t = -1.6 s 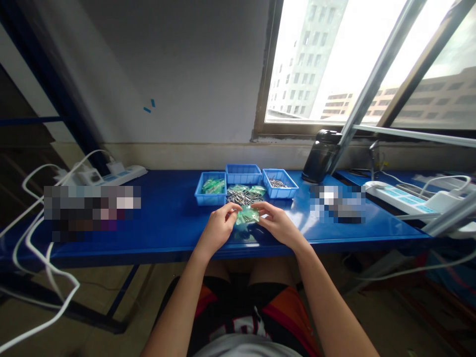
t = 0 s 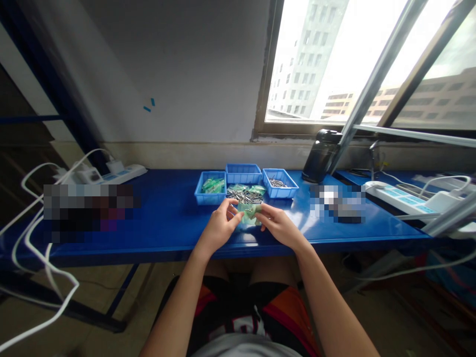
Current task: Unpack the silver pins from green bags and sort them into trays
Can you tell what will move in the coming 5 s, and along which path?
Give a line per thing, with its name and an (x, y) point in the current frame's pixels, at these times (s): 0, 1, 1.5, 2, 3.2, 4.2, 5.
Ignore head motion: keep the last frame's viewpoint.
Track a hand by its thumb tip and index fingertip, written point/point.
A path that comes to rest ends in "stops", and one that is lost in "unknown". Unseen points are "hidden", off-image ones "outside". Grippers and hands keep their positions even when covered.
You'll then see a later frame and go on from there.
left hand: (243, 213)/(241, 207) (241, 207)/(243, 214) (242, 215)/(241, 203) (244, 215)/(245, 216) (243, 213)/(244, 207) (242, 211)/(243, 216) (237, 215)/(241, 216)
right hand: (255, 215)/(255, 218) (261, 205)/(256, 211) (258, 212)/(254, 212) (255, 212)/(255, 215) (258, 214)/(252, 211) (261, 214)/(250, 210) (256, 210)/(255, 211)

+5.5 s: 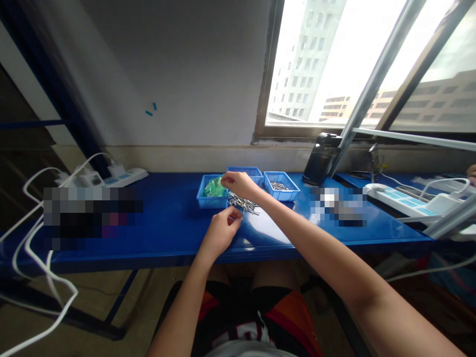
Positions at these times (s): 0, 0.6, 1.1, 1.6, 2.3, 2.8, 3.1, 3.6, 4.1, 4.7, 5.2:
small green plastic bag: hidden hidden (241, 192) (244, 184) (250, 208) (251, 217) (252, 217) (254, 221) (253, 222) (251, 225) (250, 227)
left hand: (241, 218)/(243, 220) (241, 219)/(244, 220) (241, 220)/(245, 220) (242, 219)/(244, 219) (244, 216)/(242, 205) (248, 220)/(249, 220) (248, 220)/(253, 213) (252, 223)/(253, 223) (252, 223)/(252, 225) (249, 228)/(252, 219) (248, 229)/(252, 225)
right hand: (224, 183)/(222, 185) (241, 195)/(240, 194) (248, 191)/(245, 190) (250, 178)/(248, 181) (262, 210)/(259, 211) (256, 222)/(257, 222) (257, 222)/(257, 217) (257, 223)/(260, 225) (254, 227)/(252, 222) (253, 231)/(252, 225) (253, 230)/(252, 226)

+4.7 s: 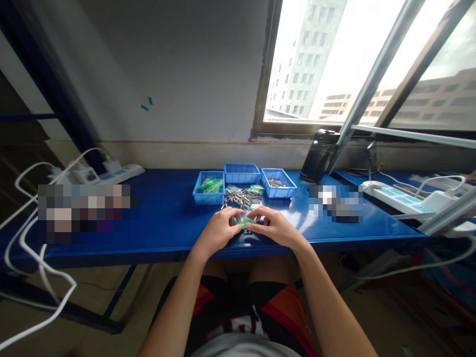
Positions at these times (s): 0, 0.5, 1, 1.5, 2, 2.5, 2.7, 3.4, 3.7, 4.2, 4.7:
small green plastic bag: (245, 221) (245, 223) (245, 224) (245, 224) (245, 226) (244, 223) (245, 223) (248, 216) (248, 217) (249, 212) (248, 216)
right hand: (247, 227)/(247, 221) (248, 226)/(247, 222) (247, 227)/(245, 221) (247, 232)/(246, 223) (246, 237)/(245, 223) (248, 228)/(248, 226) (249, 227)/(248, 226) (251, 220)/(250, 219) (253, 216)/(255, 216) (251, 220)/(248, 215) (254, 216)/(252, 216)

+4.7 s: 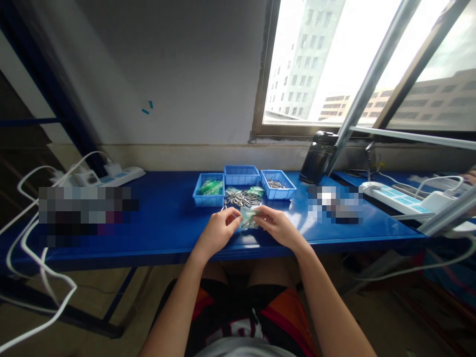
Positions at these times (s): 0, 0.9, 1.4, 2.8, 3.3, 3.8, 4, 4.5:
left hand: (243, 217)/(243, 223) (239, 214)/(247, 213) (242, 220)/(244, 205) (248, 223)/(253, 222) (244, 218)/(246, 213) (244, 220)/(246, 226) stops

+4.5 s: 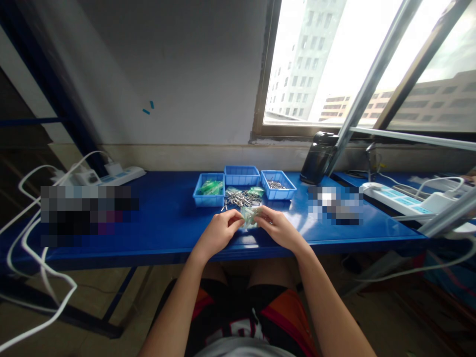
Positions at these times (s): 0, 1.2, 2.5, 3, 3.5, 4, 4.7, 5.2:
left hand: (244, 220)/(245, 226) (246, 221)/(247, 226) (244, 219)/(246, 225) (244, 219)/(246, 226) (244, 219)/(245, 226) (245, 219)/(245, 226) (249, 225)/(255, 221) (243, 216)/(243, 213)
right hand: (256, 218)/(256, 222) (254, 216)/(256, 219) (256, 216)/(256, 221) (257, 216)/(257, 221) (257, 216)/(258, 221) (257, 216)/(256, 219) (252, 219)/(249, 215) (257, 217)/(252, 215)

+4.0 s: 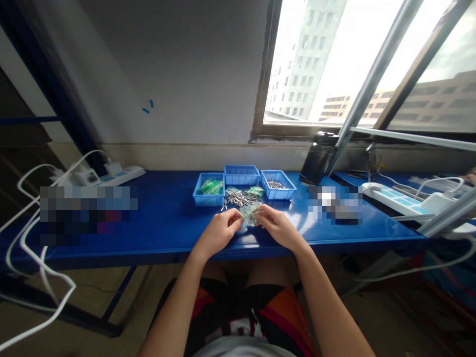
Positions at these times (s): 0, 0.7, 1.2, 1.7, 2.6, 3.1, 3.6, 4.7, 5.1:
small green plastic bag: (250, 216) (249, 211) (249, 217) (247, 217) (247, 218) (246, 211) (218, 182) hidden hidden
small green plastic bag: hidden hidden hidden hidden hidden hidden hidden (253, 182) (251, 212)
left hand: (245, 219)/(245, 225) (249, 225)/(255, 221) (243, 216)/(243, 212) (241, 220)/(240, 223) (242, 216)/(245, 217) (239, 211)/(240, 214) (214, 183)/(214, 187) (239, 217)/(242, 217) (246, 219)/(247, 225)
right hand: (256, 216)/(255, 219) (252, 219)/(249, 215) (256, 216)/(252, 215) (255, 217)/(251, 216) (254, 217)/(251, 216) (256, 214)/(252, 214) (256, 214)/(251, 214) (262, 184)/(259, 185) (259, 214)/(258, 217)

